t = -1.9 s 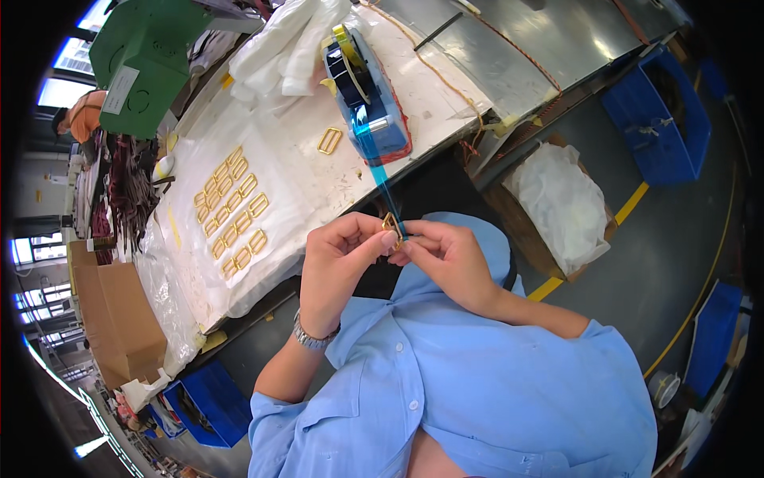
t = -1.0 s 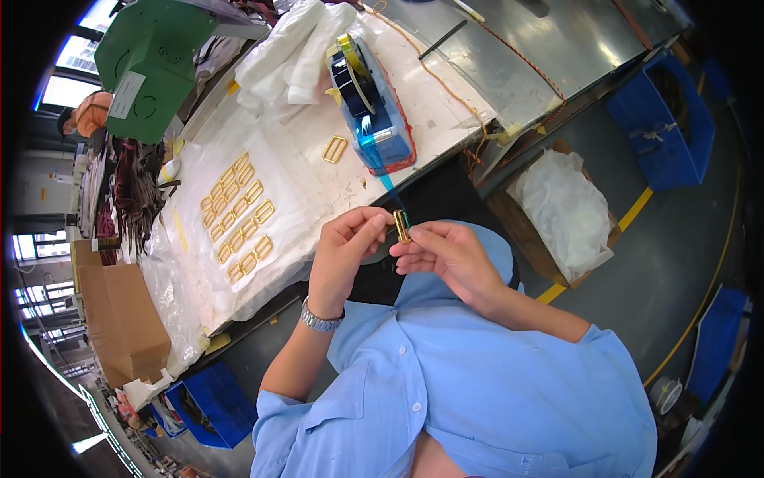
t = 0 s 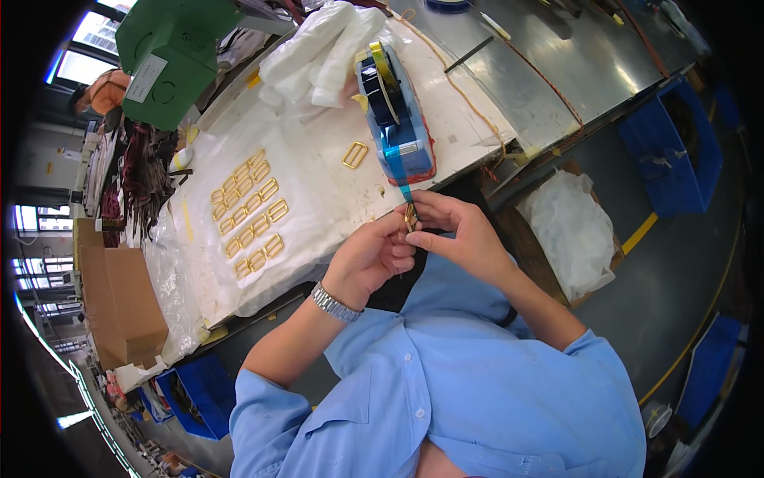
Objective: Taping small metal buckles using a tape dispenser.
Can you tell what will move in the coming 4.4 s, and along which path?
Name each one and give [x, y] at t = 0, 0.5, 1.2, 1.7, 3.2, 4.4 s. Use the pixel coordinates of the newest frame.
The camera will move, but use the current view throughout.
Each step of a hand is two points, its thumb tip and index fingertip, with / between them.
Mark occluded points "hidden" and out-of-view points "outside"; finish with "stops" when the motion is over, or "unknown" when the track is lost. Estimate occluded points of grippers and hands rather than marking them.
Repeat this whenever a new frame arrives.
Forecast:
gold metal buckle: [411, 217] [410, 212] [404, 198] [397, 198] [404, 237] [357, 182]
blue tape strip: [402, 184] [403, 183] [400, 177] [393, 167] [390, 151] [390, 151]
left hand: [404, 217]/[411, 215] [404, 218]/[411, 228] [401, 205]/[400, 207] [397, 194]/[386, 213] [398, 249]/[398, 222] [347, 184]/[336, 171]
right hand: [412, 239]/[408, 195] [409, 235]/[403, 203] [409, 216]/[397, 208] [400, 218]/[390, 174] [418, 246]/[406, 222] [437, 212]/[431, 200]

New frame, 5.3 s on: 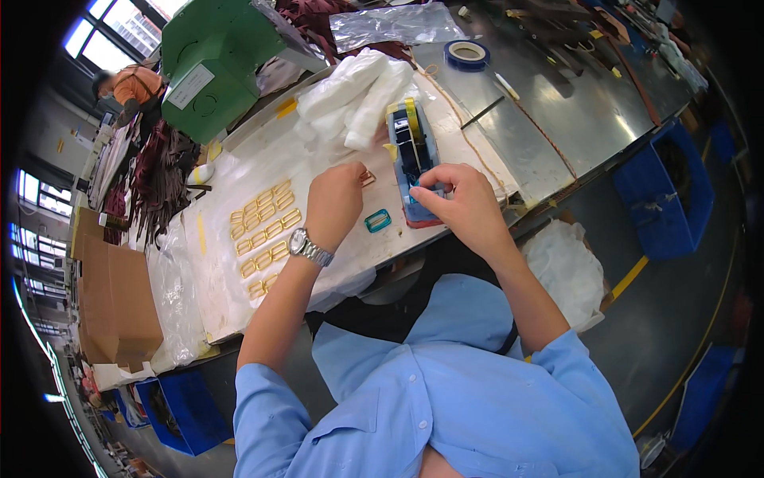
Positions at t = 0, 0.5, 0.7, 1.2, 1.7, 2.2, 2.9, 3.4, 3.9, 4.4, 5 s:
gold metal buckle: [365, 178] [401, 148] [406, 138] [407, 230] [414, 282] [429, 279] [429, 278] [419, 276] [434, 274] [427, 267] [428, 255]
blue tape strip: [413, 195] [431, 204] [435, 247] [430, 245] [429, 244] [425, 235] [424, 234] [411, 241] [429, 230] [424, 230] [424, 224]
left hand: [357, 180]/[358, 177] [396, 148]/[397, 147] [399, 138]/[402, 139] [398, 228]/[398, 231] [411, 289]/[408, 296] [427, 278]/[427, 285] [428, 276]/[428, 284] [420, 276]/[417, 284] [430, 269]/[439, 273] [421, 265]/[429, 275] [420, 253]/[424, 266]
right hand: [418, 191]/[426, 188] [437, 219]/[437, 221] [444, 294]/[445, 296] [438, 289]/[437, 290] [436, 288]/[434, 285] [432, 294]/[426, 280] [435, 291]/[424, 279] [423, 282]/[409, 285] [444, 277]/[428, 282] [434, 287]/[423, 285] [424, 277]/[419, 245]

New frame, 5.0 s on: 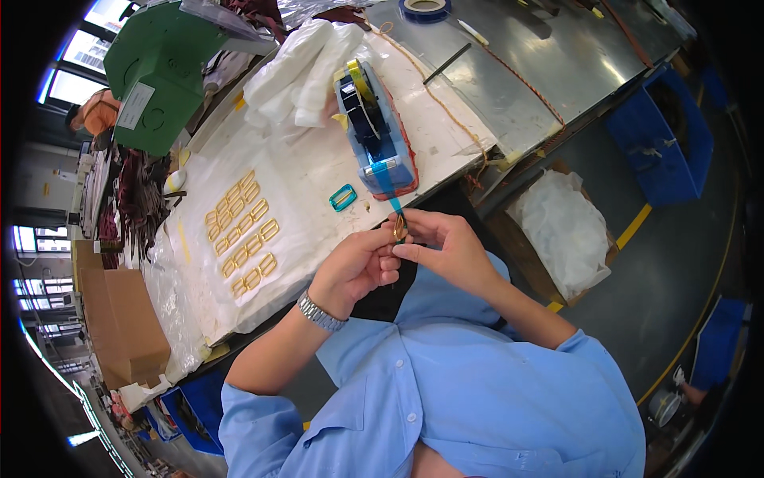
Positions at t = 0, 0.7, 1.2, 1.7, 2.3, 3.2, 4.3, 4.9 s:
gold metal buckle: [400, 228] [394, 210] [386, 204] [385, 196] [384, 195] [401, 218] [379, 276] [371, 280]
blue tape strip: [392, 195] [388, 184] [381, 177] [378, 173] stops
left hand: [393, 226]/[400, 240] [392, 218]/[394, 219] [383, 196]/[381, 216] [373, 177]/[372, 198] [382, 228]/[375, 192] [394, 240]/[392, 215] [371, 281]/[372, 261] [365, 286]/[365, 266]
right hand: [397, 253]/[389, 219] [398, 235]/[385, 227] [390, 228]/[379, 191] [383, 212]/[379, 188] [379, 207]/[374, 198] [393, 230]/[390, 223] [383, 259]/[387, 272] [375, 264]/[379, 278]

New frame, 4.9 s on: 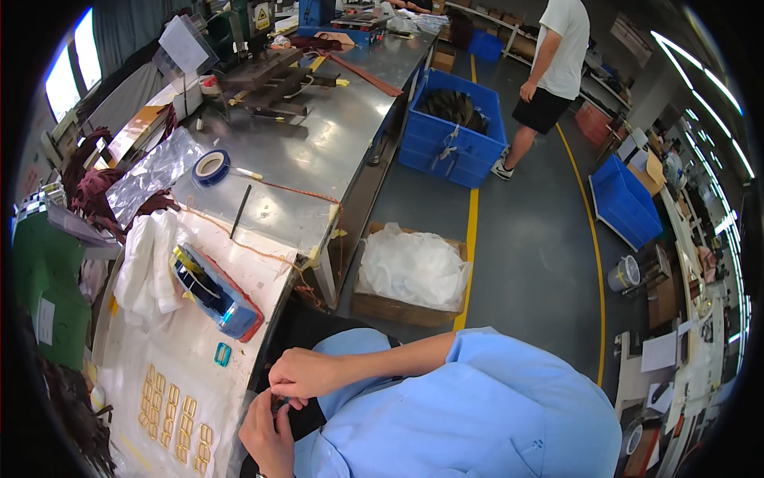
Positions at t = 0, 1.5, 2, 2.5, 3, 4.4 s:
gold metal buckle: [281, 402] [217, 353] stops
gold metal buckle: [207, 434] [207, 434] [207, 434] [207, 434] [207, 434] [285, 373]
blue tape strip: [230, 318] [230, 318] [227, 317] [266, 342] [263, 334] [256, 342]
left hand: [281, 409]/[269, 394] [220, 362]/[205, 347] [208, 299]/[200, 286] [200, 284]/[185, 265] [155, 364]/[152, 361] [278, 378]/[281, 373]
right hand: [276, 389]/[287, 398] [263, 299]/[256, 302] [227, 315]/[235, 310] [302, 366]/[309, 371] [298, 362]/[300, 368] [297, 371]/[281, 372]

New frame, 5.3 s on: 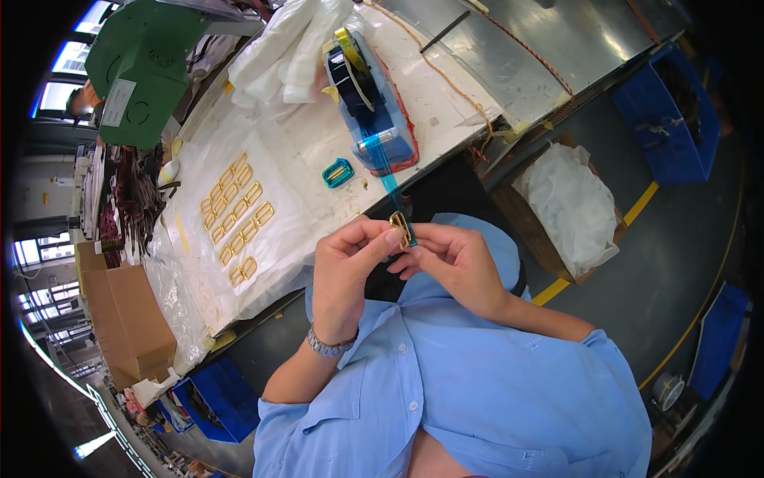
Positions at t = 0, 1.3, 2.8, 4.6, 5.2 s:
gold metal buckle: [402, 231] [406, 220] [397, 199] [382, 168] [391, 220]
blue tape strip: [389, 183] [389, 177] [384, 165] [374, 146] [371, 142]
left hand: [394, 235]/[398, 234] [400, 213]/[408, 217] [395, 220]/[393, 207] [368, 155]/[366, 179] [381, 211]/[385, 229]
right hand: [412, 247]/[393, 231] [414, 237]/[399, 219] [395, 221]/[385, 192] [381, 184]/[376, 176] [390, 253]/[378, 188]

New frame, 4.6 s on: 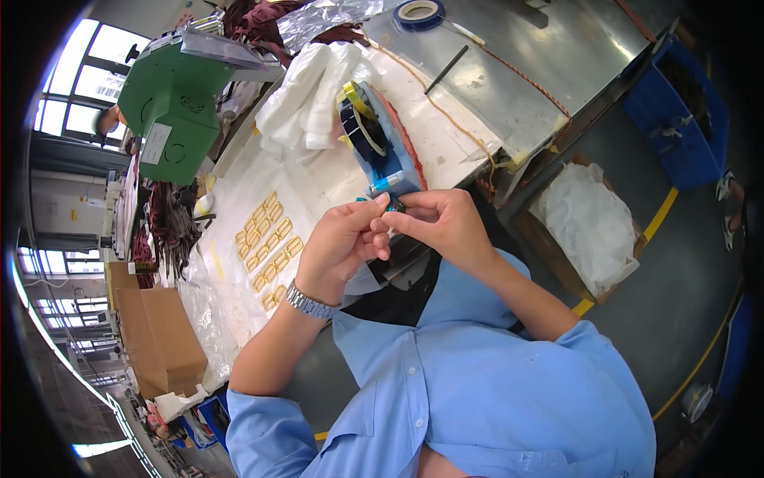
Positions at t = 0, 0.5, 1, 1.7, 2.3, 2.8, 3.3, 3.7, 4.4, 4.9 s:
gold metal buckle: [393, 206] [402, 252] [400, 258] [354, 219] stops
gold metal buckle: [294, 246] [294, 246] [294, 246] [294, 246] [294, 246] [294, 246] [294, 246] [294, 246] [287, 239] [418, 292]
blue tape strip: [383, 188] [380, 185] [380, 185] [380, 185] [380, 185] [383, 196] [416, 225] [424, 222] [412, 238] [409, 232]
left hand: [382, 194]/[380, 216] [393, 244]/[398, 259] [402, 276]/[401, 271] [359, 231]/[350, 209] [358, 212]/[351, 194] [367, 151]/[364, 132] [364, 150]/[354, 112] [259, 230]/[257, 221] [284, 243]/[282, 241] [405, 294]/[410, 291]
right hand: [393, 220]/[389, 213] [404, 280]/[390, 223] [395, 264]/[385, 256] [400, 255]/[390, 221] [417, 169]/[415, 158] [392, 201]/[395, 203] [434, 276]/[434, 277] [443, 277]/[441, 283] [437, 294]/[432, 298] [437, 295]/[431, 292]

